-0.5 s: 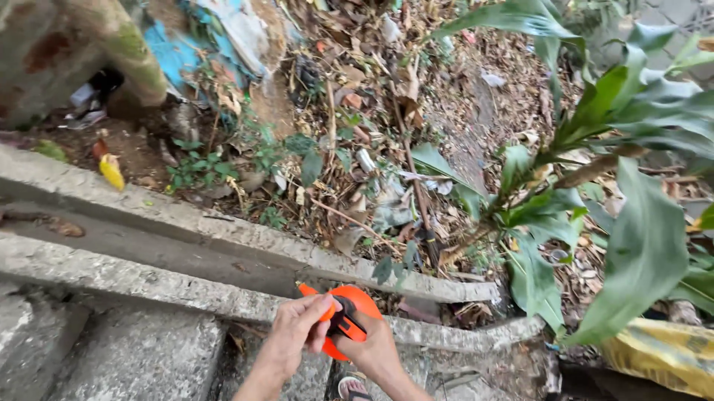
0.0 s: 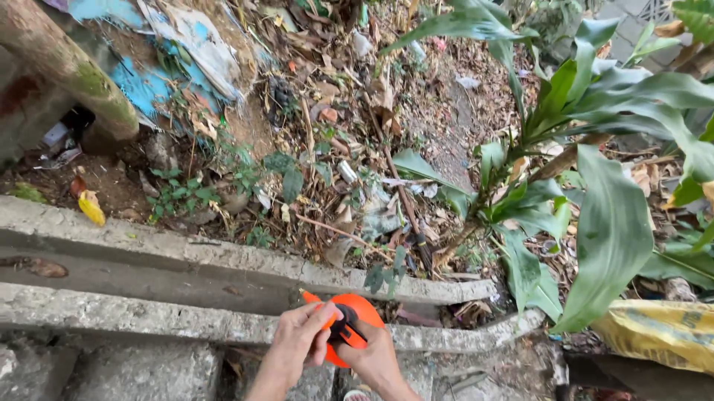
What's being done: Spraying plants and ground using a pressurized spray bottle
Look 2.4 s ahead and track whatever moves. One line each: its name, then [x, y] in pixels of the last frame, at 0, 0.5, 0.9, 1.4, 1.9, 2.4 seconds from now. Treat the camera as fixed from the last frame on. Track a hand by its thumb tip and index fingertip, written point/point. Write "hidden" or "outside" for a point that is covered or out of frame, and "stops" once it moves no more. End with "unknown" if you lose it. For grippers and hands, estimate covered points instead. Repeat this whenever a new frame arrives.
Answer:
orange pressure spray bottle: [349, 325] [338, 323] [331, 316] [330, 321] [335, 314] [336, 309]
left hand: [331, 303]/[342, 322] [326, 277]/[332, 303] [328, 273]/[324, 301] [329, 282]/[335, 299] [329, 279]/[334, 300] [326, 272]/[334, 293]
right hand: [340, 342]/[341, 342] [340, 334]/[340, 323] [338, 327]/[338, 322] [332, 327]/[327, 317] [331, 319]/[334, 319] [332, 315]/[339, 320]

